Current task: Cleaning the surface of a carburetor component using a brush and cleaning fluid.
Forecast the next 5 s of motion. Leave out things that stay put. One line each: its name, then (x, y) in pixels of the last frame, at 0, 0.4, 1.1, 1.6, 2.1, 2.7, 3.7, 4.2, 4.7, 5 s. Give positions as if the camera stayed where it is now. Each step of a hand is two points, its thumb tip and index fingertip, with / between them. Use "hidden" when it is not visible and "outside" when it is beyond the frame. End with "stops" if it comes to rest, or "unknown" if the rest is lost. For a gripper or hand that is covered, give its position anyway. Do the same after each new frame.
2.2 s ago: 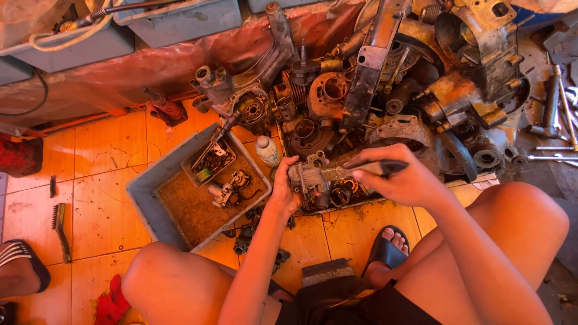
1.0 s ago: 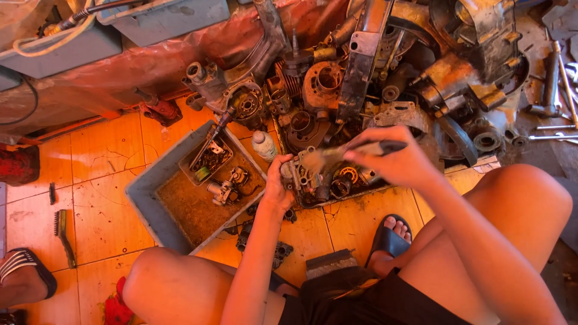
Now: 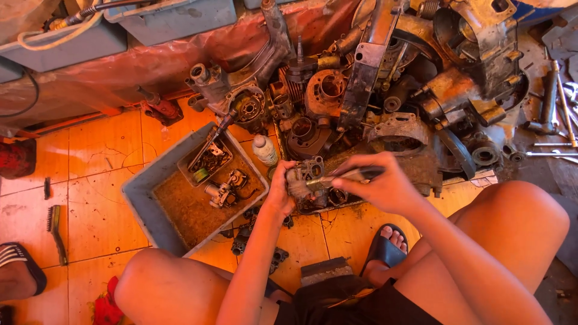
metal carburetor body: (305, 179) (309, 180) (299, 171) (294, 166) (295, 165) (284, 165) (294, 164) (311, 172) (318, 180) (322, 183)
black-handled paintbrush: (339, 179) (336, 183) (320, 194) (325, 187) (317, 190) (316, 206) (341, 198) (350, 180) (375, 190) (378, 188)
left hand: (294, 160)/(306, 170) (300, 162)/(308, 173) (282, 162)/(291, 169) (278, 159)/(285, 168) (277, 162)/(293, 159) (260, 163)/(277, 160) (277, 163)/(284, 152) (305, 172)/(309, 155) (313, 186)/(314, 165) (317, 189)/(317, 168)
right hand: (331, 182)/(333, 180) (331, 186)/(330, 186) (315, 202)/(318, 205) (330, 192)/(326, 190) (318, 194)/(313, 192) (314, 212)/(314, 211) (336, 202)/(335, 203) (351, 187)/(349, 193) (369, 194)/(369, 199) (371, 189)/(372, 197)

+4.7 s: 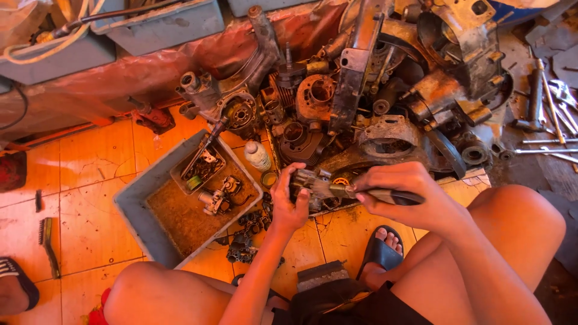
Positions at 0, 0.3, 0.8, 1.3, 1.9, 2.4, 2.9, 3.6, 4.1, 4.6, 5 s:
metal carburetor body: (309, 184) (313, 187) (319, 189) (310, 181) (298, 178) (297, 187) (291, 169) (308, 148) (306, 170) (291, 170) (291, 161)
black-handled paintbrush: (363, 193) (366, 191) (359, 195) (360, 177) (354, 174) (348, 161) (325, 160) (335, 153) (336, 151) (334, 188) (325, 174)
left hand: (304, 189)/(305, 168) (309, 193)/(308, 172) (315, 197)/(314, 172) (306, 187)/(303, 166) (296, 184)/(293, 158) (305, 191)/(293, 164) (269, 165)/(281, 165) (298, 164)/(289, 148) (319, 191)/(305, 161) (312, 180)/(290, 162) (310, 172)/(287, 157)
right hand: (357, 197)/(357, 202) (359, 192)/(360, 199) (352, 197)/(351, 207) (355, 177)/(359, 185) (350, 178)/(353, 181) (337, 163)/(342, 167) (325, 168)/(321, 168) (310, 167)/(331, 158) (334, 169)/(334, 169) (327, 199)/(320, 184) (320, 181)/(320, 181)

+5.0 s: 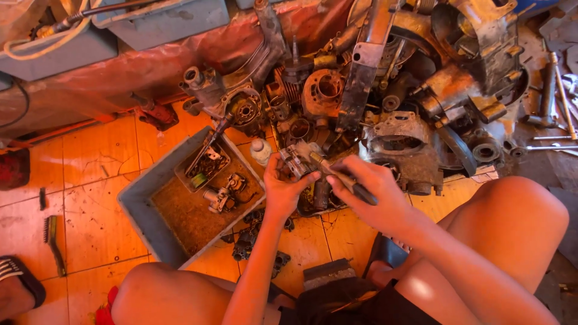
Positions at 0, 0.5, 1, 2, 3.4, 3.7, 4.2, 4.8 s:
metal carburetor body: (300, 160) (276, 157) (243, 164) (239, 165) (259, 167) (287, 171) (308, 184) (312, 182)
black-handled paintbrush: (339, 175) (324, 168) (279, 168) (270, 170) (308, 164) (366, 161) (355, 189) (367, 214)
left hand: (319, 172)/(296, 156) (297, 168)/(274, 155) (224, 158)/(231, 155) (225, 161)/(229, 158) (236, 159)/(239, 162) (268, 155)/(265, 164) (323, 195)/(298, 179) (325, 195)/(302, 178)
right hand: (333, 182)/(333, 182) (322, 174)/(319, 175) (284, 166)/(286, 172) (271, 173)/(272, 171) (314, 152)/(313, 169) (380, 150)/(373, 167) (360, 194)/(357, 191) (365, 217)/(364, 220)

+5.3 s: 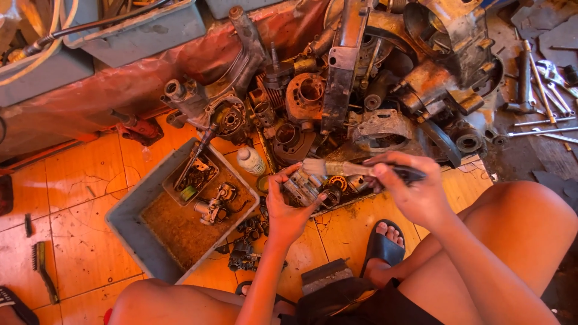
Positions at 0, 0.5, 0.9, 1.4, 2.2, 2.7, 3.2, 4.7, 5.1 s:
metal carburetor body: (304, 186) (293, 179) (293, 177) (287, 175) (276, 174) (285, 173) (288, 173) (293, 189) (298, 190)
black-handled paintbrush: (361, 170) (353, 174) (326, 204) (301, 207) (301, 205) (319, 214) (318, 206) (333, 199) (326, 198)
left hand: (323, 194)/(291, 185) (305, 188)/(284, 166) (265, 170)/(274, 173) (259, 171)/(293, 164) (254, 174)/(276, 160) (262, 168)/(276, 161) (258, 166)/(274, 156) (276, 167)/(292, 161) (286, 171)/(292, 167)
right hand: (376, 168)/(374, 184) (365, 170)/(364, 182) (329, 212)/(329, 214) (314, 233)/(305, 220) (311, 235)/(308, 224) (322, 231)/(319, 227) (327, 224)/(323, 218) (337, 218)/(340, 214) (326, 208)/(328, 208)

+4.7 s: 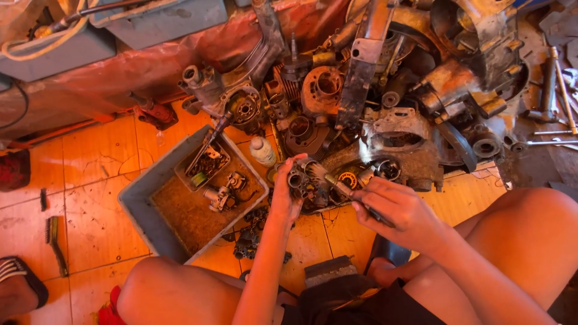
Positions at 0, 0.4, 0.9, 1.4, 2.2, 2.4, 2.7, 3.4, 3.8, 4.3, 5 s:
black-handled paintbrush: (348, 191) (339, 190) (339, 191) (337, 198) (337, 192) (340, 194) (341, 190) (339, 190) (345, 185) (343, 189) (348, 188)
left hand: (291, 156)/(307, 153) (300, 161)/(306, 159) (303, 164)/(310, 161) (296, 175)/(301, 173) (299, 163)/(315, 161) (299, 164)/(316, 163) (299, 164)/(317, 163) (296, 162)/(312, 160) (292, 167)/(309, 167) (287, 162)/(308, 163) (280, 164)/(304, 162)
right hand: (350, 210)/(353, 206) (339, 201)/(341, 200) (339, 205)/(339, 201) (338, 211)/(336, 212) (336, 202)/(335, 203) (341, 203)/(342, 205) (338, 196)/(338, 196) (336, 201)/(335, 201) (347, 195)/(345, 196) (348, 198)/(350, 203) (353, 195)/(354, 204)

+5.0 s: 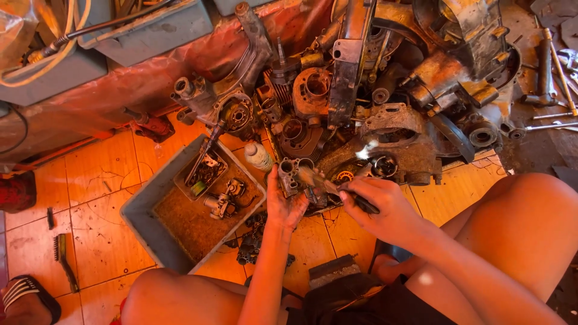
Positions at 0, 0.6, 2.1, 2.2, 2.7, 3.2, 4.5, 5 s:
black-handled paintbrush: (338, 190) (349, 180) (331, 184) (334, 192) (327, 179) (320, 186) (331, 178) (337, 167)
left hand: (274, 169)/(297, 165) (269, 166)/(294, 158) (296, 167)/(284, 153) (275, 166)/(268, 162) (267, 164)/(285, 159) (277, 159)/(282, 161) (272, 161)/(269, 161) (273, 162)/(270, 162)
right hand: (343, 197)/(344, 205) (358, 177)/(354, 188) (338, 193)/(339, 197) (335, 200)/(337, 200) (335, 188)/(330, 191) (324, 187)/(326, 192) (339, 180)/(336, 179) (348, 168)/(347, 163)

